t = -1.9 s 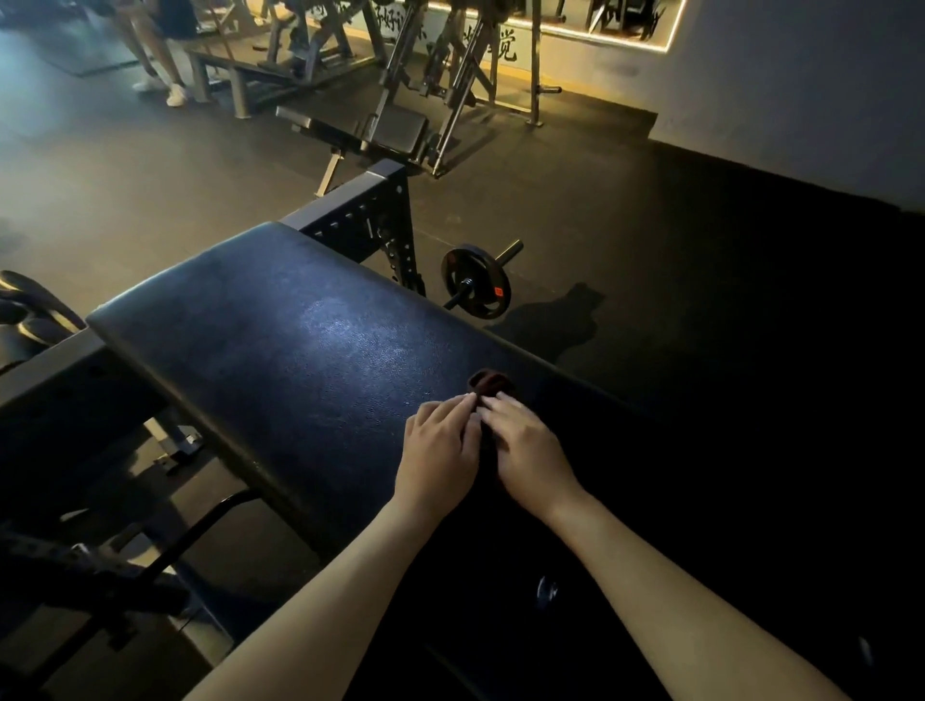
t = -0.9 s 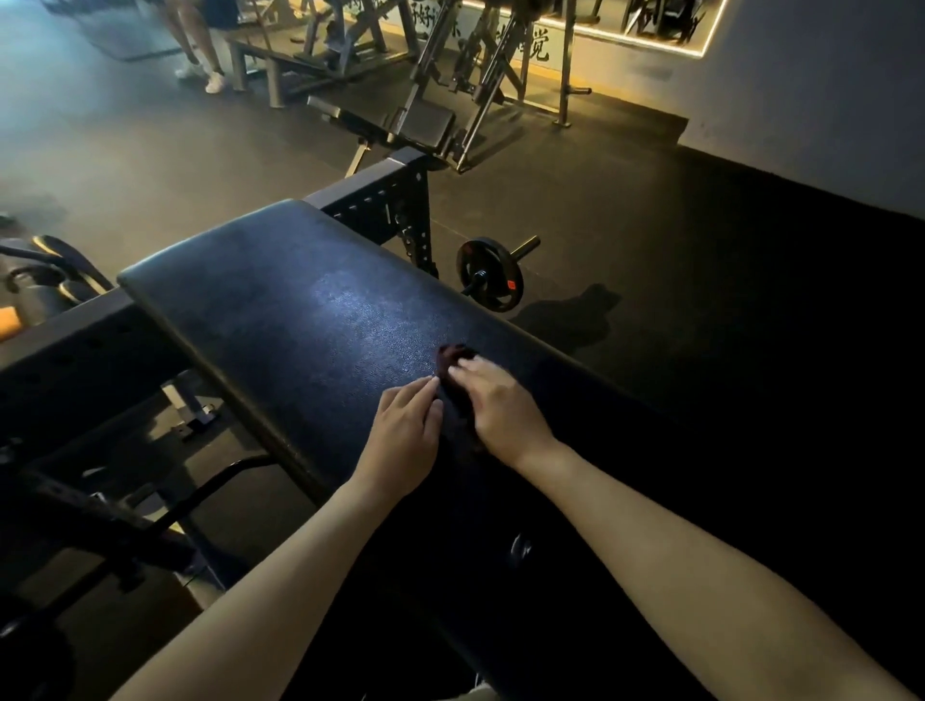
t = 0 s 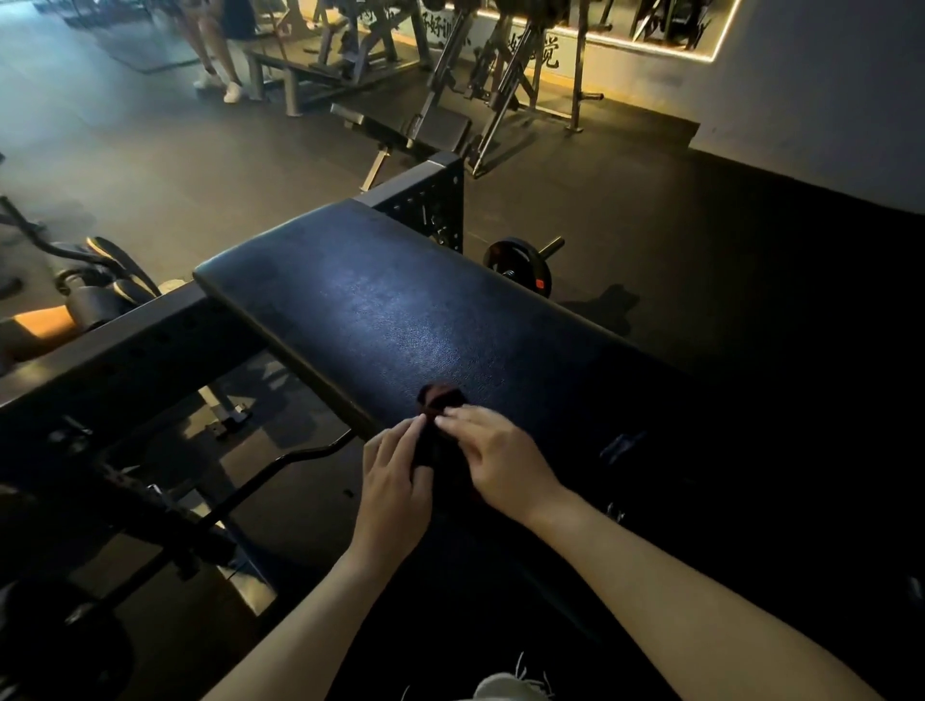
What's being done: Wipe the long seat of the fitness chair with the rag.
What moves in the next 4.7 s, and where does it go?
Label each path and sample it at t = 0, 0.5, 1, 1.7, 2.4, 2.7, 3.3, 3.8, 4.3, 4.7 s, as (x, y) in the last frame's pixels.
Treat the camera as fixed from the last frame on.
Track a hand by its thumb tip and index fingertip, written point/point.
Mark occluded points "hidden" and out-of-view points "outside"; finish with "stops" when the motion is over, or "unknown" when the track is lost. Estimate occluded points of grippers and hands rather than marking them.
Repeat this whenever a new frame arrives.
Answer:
dark reddish-brown rag: (441, 408) (422, 428) (415, 425) (496, 503) (537, 530) (549, 535) (427, 458) (455, 478) (534, 526) (561, 552)
left hand: (418, 465)/(420, 420) (403, 461)/(406, 419) (384, 447)/(392, 410) (474, 522)/(472, 479) (520, 532)/(506, 494) (549, 562)/(542, 522) (409, 460)/(401, 426) (446, 502)/(441, 461) (538, 567)/(530, 523) (553, 575)/(549, 543)
right hand: (465, 440)/(440, 420) (427, 473)/(407, 448) (416, 446)/(411, 417) (522, 514)/(520, 480) (587, 566)/(571, 524) (574, 543)/(563, 506) (468, 479)/(461, 450) (485, 497)/(479, 467) (569, 549)/(561, 509) (609, 586)/(601, 546)

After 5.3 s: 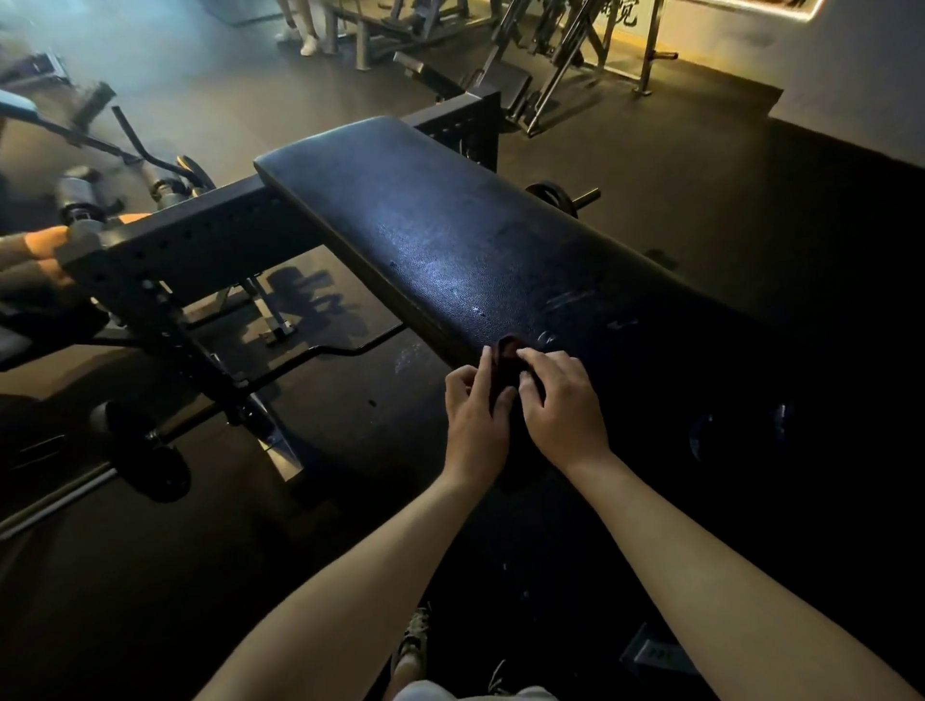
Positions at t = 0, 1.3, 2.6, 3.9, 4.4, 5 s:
dark reddish-brown rag: (506, 373) (462, 305) (491, 359) (568, 328) (575, 306) (547, 296)
left hand: (510, 392)/(490, 350) (466, 304)/(453, 281) (474, 358)/(476, 335) (506, 342)/(509, 324) (506, 333)/(509, 317) (503, 330)/(505, 315)
right hand: (528, 377)/(526, 355) (506, 347)/(504, 329) (512, 372)/(512, 347) (575, 318)/(578, 306) (582, 302)/(582, 280) (541, 312)/(536, 296)

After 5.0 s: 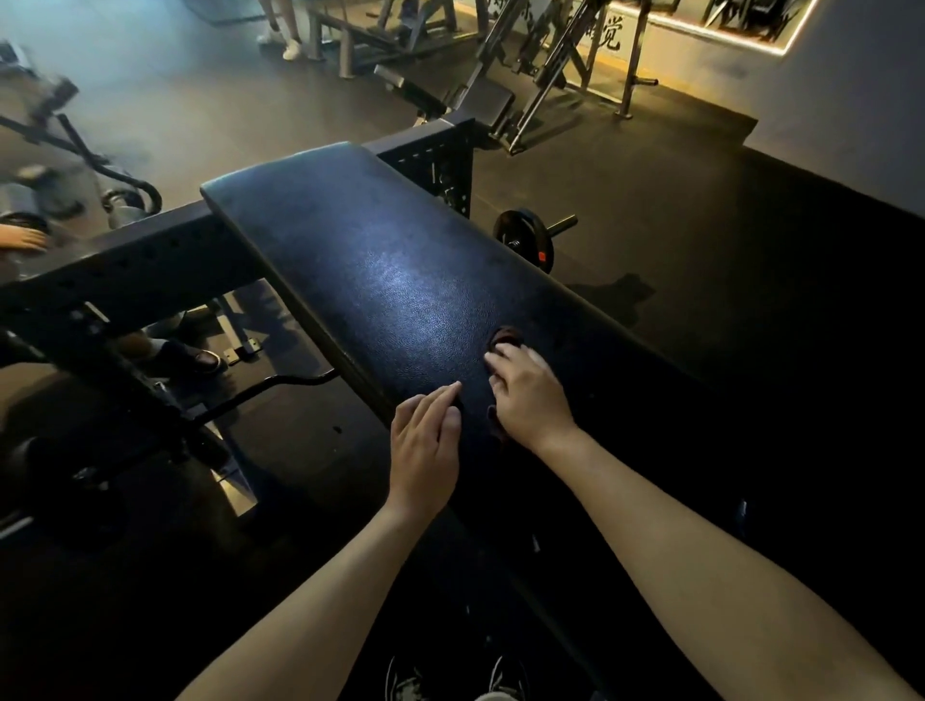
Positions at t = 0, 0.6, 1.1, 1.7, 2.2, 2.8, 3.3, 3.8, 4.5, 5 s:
dark reddish-brown rag: (500, 361) (467, 391) (497, 381) (548, 364) (579, 354) (553, 320) (515, 274) (501, 302) (523, 347) (501, 366)
left hand: (446, 407)/(452, 384) (439, 418)/(446, 394) (467, 409)/(466, 385) (511, 376)/(510, 354) (516, 362)/(516, 341) (510, 339)/(513, 319) (495, 296)/(495, 288) (489, 307)/(487, 304) (438, 371)/(446, 357) (397, 404)/(401, 379)
right hand: (492, 380)/(488, 359) (466, 428)/(459, 403) (479, 422)/(481, 400) (553, 382)/(551, 364) (579, 347)/(584, 330) (541, 336)/(544, 318) (508, 294)/(503, 281) (496, 325)/(488, 317) (520, 351)/(520, 332) (494, 369)/(496, 350)

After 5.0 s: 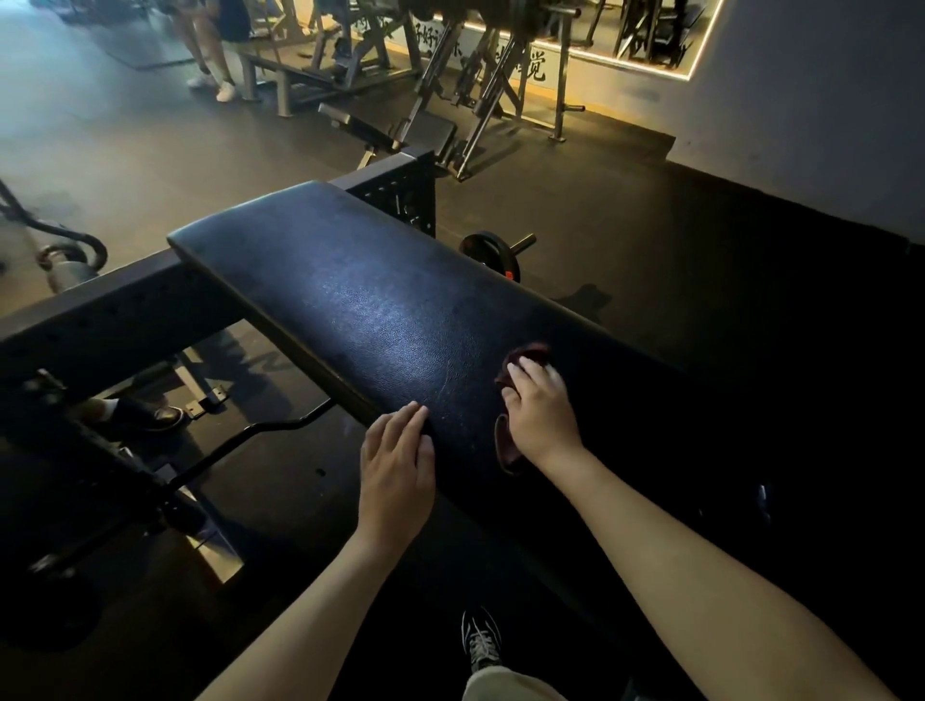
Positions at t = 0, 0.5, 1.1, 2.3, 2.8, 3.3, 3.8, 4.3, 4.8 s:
dark reddish-brown rag: (516, 387) (464, 350) (438, 395) (498, 400) (419, 425) (486, 462) (511, 486) (508, 498) (512, 508)
left hand: (424, 438)/(421, 411) (412, 424)/(410, 396) (397, 451)/(386, 412) (431, 464)/(433, 431) (415, 449)/(401, 410) (478, 501)/(474, 454) (513, 512)/(499, 479) (523, 518)/(492, 489) (530, 529)/(500, 497)
right hand: (511, 391)/(509, 371) (460, 363)/(452, 343) (442, 407)/(425, 387) (510, 413)/(498, 393) (435, 439)/(418, 418) (520, 491)/(516, 466) (572, 522)/(561, 493) (593, 560)/(581, 524) (601, 566)/(586, 531)

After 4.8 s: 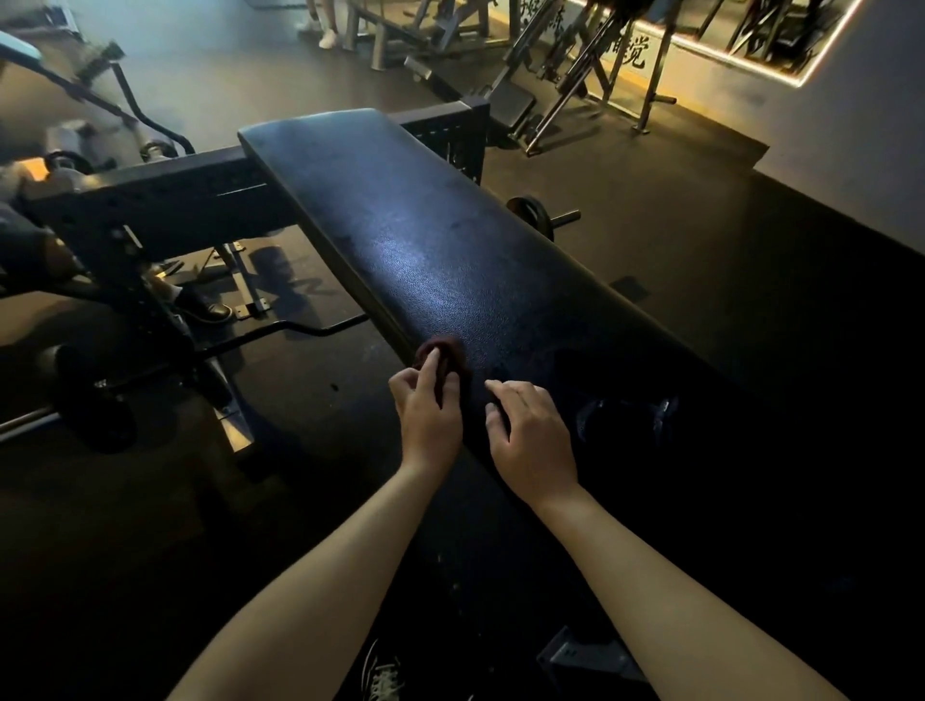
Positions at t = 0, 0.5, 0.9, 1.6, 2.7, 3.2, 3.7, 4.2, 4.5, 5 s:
dark reddish-brown rag: (441, 361) (465, 385) (491, 422) (510, 444) (563, 391) (564, 361) (510, 347) (512, 359) (498, 356) (556, 351)
left hand: (450, 378)/(435, 353) (462, 405)/(453, 377) (496, 445)/(489, 420) (517, 469)/(514, 442) (504, 411)/(505, 392) (488, 405)/(488, 385) (466, 404)/(469, 381) (466, 413)/(461, 384) (487, 397)/(482, 376) (500, 396)/(501, 376)
right hand: (493, 407)/(492, 386) (503, 415)/(501, 395) (520, 433)/(516, 411) (540, 452)/(530, 427) (560, 394)/(562, 370) (572, 369)/(573, 342) (517, 359)/(513, 333) (525, 372)/(522, 343) (504, 375)/(492, 354) (570, 370)/(560, 349)

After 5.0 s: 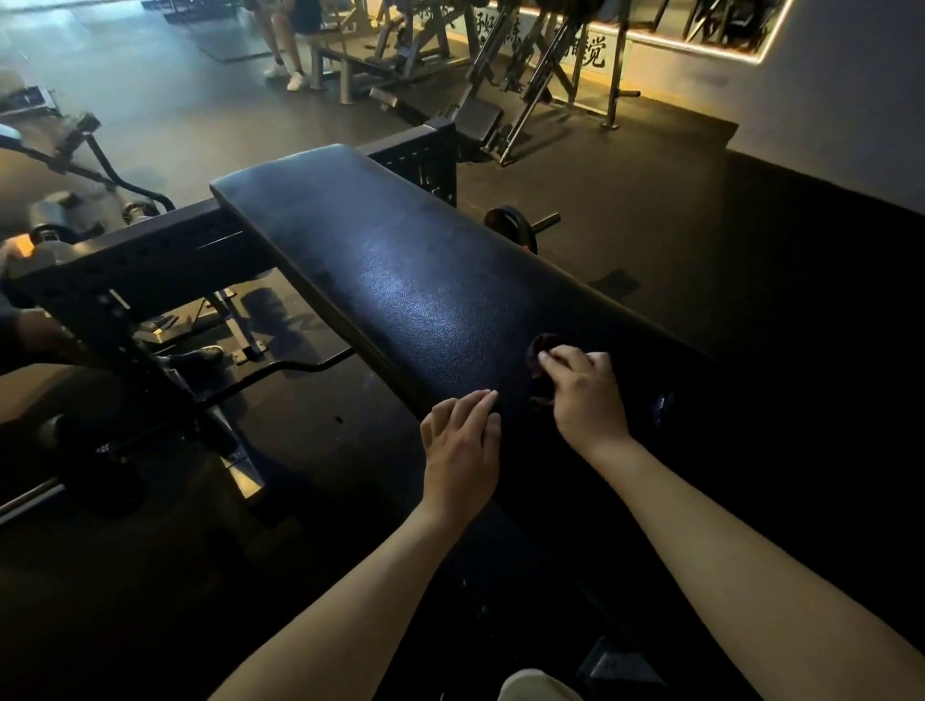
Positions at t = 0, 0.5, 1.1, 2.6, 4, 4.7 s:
dark reddish-brown rag: (543, 361) (569, 341) (593, 293) (587, 328) (503, 392) (459, 391)
left hand: (491, 415)/(491, 394) (507, 387)/(505, 371) (542, 331)/(533, 320) (575, 344)/(570, 333) (485, 448)/(474, 413) (426, 427)/(424, 400)
right hand: (560, 378)/(548, 358) (580, 355)/(576, 337) (595, 308)/(589, 295) (593, 361)/(578, 342) (523, 424)/(507, 404) (465, 424)/(448, 406)

